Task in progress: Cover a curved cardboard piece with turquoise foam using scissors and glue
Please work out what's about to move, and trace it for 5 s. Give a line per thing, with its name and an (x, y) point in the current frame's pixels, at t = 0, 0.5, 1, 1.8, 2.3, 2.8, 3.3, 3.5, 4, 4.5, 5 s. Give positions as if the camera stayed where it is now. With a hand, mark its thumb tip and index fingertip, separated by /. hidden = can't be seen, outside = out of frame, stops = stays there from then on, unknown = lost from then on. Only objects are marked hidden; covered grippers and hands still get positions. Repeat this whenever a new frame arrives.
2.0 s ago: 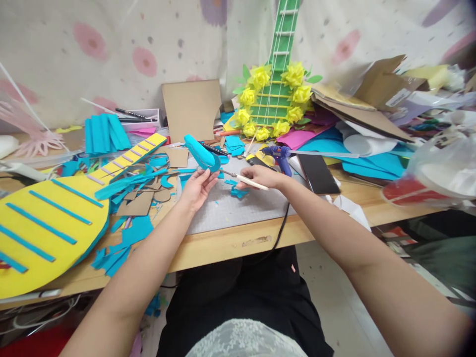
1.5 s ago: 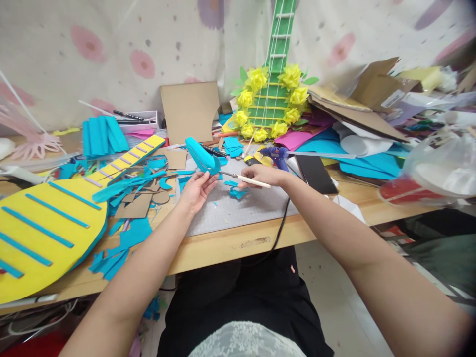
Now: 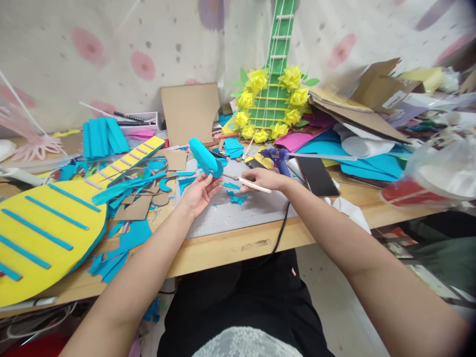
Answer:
white-handled scissors: (245, 181) (245, 181) (242, 181) (237, 179) (238, 178) (239, 180) (239, 181) (240, 179) (245, 182) (249, 171) (248, 190)
curved cardboard piece covered in turquoise foam: (207, 161) (208, 163) (206, 162) (202, 160) (204, 160) (205, 161) (206, 161) (206, 160) (200, 160) (194, 183) (192, 188)
left hand: (211, 176)/(211, 174) (213, 177)/(212, 177) (211, 175)/(210, 175) (202, 170)/(201, 171) (205, 170)/(204, 172) (207, 171)/(204, 174) (208, 171)/(205, 174) (209, 171)/(206, 174) (201, 168)/(197, 170) (190, 176)/(189, 174) (192, 177)/(193, 175)
right hand: (239, 191)/(249, 187) (239, 192)/(253, 188) (235, 190)/(247, 190) (230, 187)/(242, 187) (232, 186)/(244, 187) (232, 187)/(244, 188) (233, 188)/(245, 190) (234, 188)/(246, 190) (243, 191)/(253, 193) (242, 180)/(250, 176) (248, 201)/(257, 198)

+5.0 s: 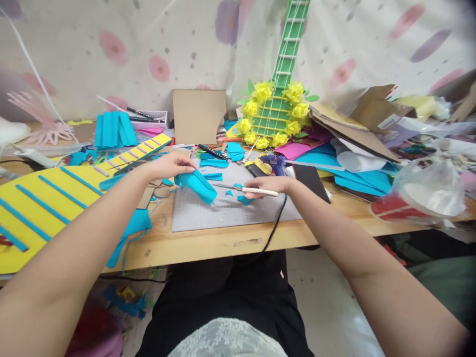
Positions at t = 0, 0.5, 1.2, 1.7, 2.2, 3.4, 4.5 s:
curved cardboard piece covered in turquoise foam: (193, 182) (200, 178) (201, 179) (201, 179) (200, 178) (213, 176) (213, 177)
left hand: (194, 172)/(196, 171) (202, 166)/(203, 165) (202, 166)/(203, 166) (202, 167)/(203, 167) (201, 167)/(202, 169) (211, 166)/(211, 166) (210, 166)/(209, 167)

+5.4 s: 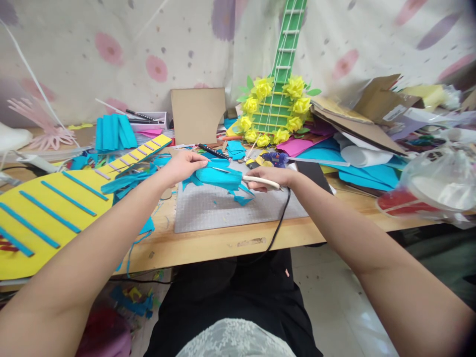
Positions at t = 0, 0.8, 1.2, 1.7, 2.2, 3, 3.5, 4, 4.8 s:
white-handled scissors: (246, 178) (244, 178) (246, 179) (243, 178) (243, 178) (239, 171) stops
curved cardboard piece covered in turquoise foam: (213, 175) (213, 177) (212, 177) (209, 175) (210, 176) (207, 172) (206, 173) (205, 173) (201, 172)
left hand: (212, 163)/(211, 164) (212, 166)/(212, 165) (212, 165)/(210, 165) (207, 164)/(211, 164) (208, 165)/(211, 166) (206, 164)/(207, 165) (204, 163)/(205, 164) stops
right hand: (246, 187)/(254, 189) (244, 189)/(256, 187) (246, 189)/(258, 188) (244, 187)/(255, 192) (242, 186)/(256, 189) (237, 179)/(247, 182) (234, 181)/(243, 182) (233, 182)/(243, 182) (237, 186)/(246, 180)

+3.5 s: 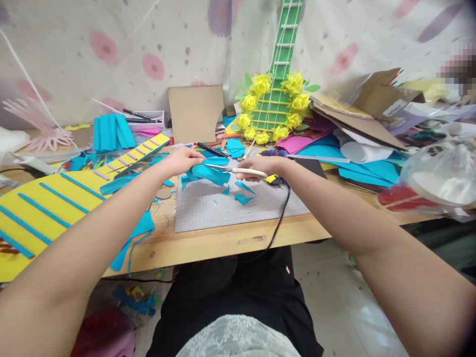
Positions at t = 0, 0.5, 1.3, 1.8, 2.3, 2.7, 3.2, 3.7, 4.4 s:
white-handled scissors: (236, 170) (236, 170) (236, 172) (230, 164) (238, 163) (238, 163) (238, 163) (226, 168) (235, 168)
curved cardboard piece covered in turquoise foam: (205, 172) (204, 172) (200, 171) (184, 146) (205, 155) (213, 169) (204, 169) (199, 168) (199, 168)
left hand: (203, 162)/(204, 163) (203, 161)/(204, 163) (201, 159)/(200, 160) (179, 150)/(180, 148) (202, 164)/(201, 165) (211, 169)/(209, 173) (202, 169)/(202, 173) (199, 168)/(196, 170) (194, 167)/(196, 165)
right hand: (234, 180)/(243, 180) (233, 180)/(243, 180) (236, 185)/(246, 178) (232, 174)/(236, 168) (218, 164)/(218, 164) (211, 169)/(216, 172) (224, 161)/(227, 167) (235, 175)/(235, 167) (245, 179)/(249, 175)

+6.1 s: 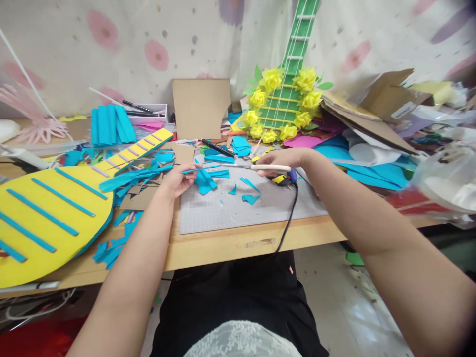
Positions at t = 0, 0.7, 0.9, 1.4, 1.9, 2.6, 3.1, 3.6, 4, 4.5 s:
white-handled scissors: (251, 167) (225, 159) (229, 167) (240, 169) stops
curved cardboard piece covered in turquoise foam: (199, 170) (197, 155) (189, 154) (187, 154) (187, 154) (188, 155) (189, 155) stops
left hand: (198, 168)/(202, 166) (215, 167)/(212, 169) (213, 168)/(208, 167) (213, 169)/(210, 166) (213, 168)/(209, 165) (214, 170)/(211, 167) (215, 171)/(211, 169) (215, 171)/(213, 168) (216, 171)/(215, 169) (218, 173)/(217, 170)
right hand: (256, 177)/(260, 175) (214, 172)/(224, 168) (227, 179)/(236, 173) (238, 183)/(246, 173) (239, 183)/(247, 171) (239, 184)/(248, 172) (239, 183)/(249, 173) (238, 182)/(246, 170) stops

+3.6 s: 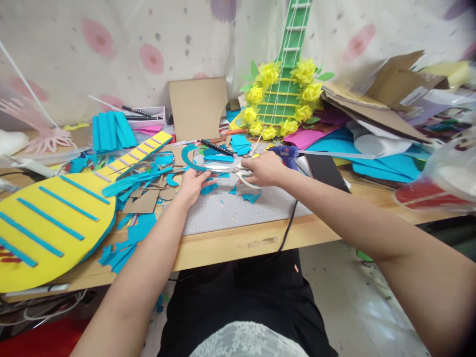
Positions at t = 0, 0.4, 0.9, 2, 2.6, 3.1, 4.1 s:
white-handled scissors: (236, 169) (236, 169) (234, 170) (237, 169) (240, 169) (245, 166) (248, 165)
curved cardboard piece covered in turquoise foam: (187, 158) (188, 157) (190, 159) (195, 157) (194, 158) (203, 161) (193, 161)
left hand: (214, 172)/(211, 169) (215, 172)/(213, 170) (217, 173)/(216, 170) (208, 169)/(205, 166) (209, 169)/(204, 168) (213, 172)/(211, 171) (211, 170)/(202, 161)
right hand: (237, 182)/(246, 169) (237, 180)/(245, 168) (236, 180)/(243, 169) (239, 182)/(248, 170) (240, 181)/(251, 170) (246, 179)/(253, 166) (249, 177)/(258, 168)

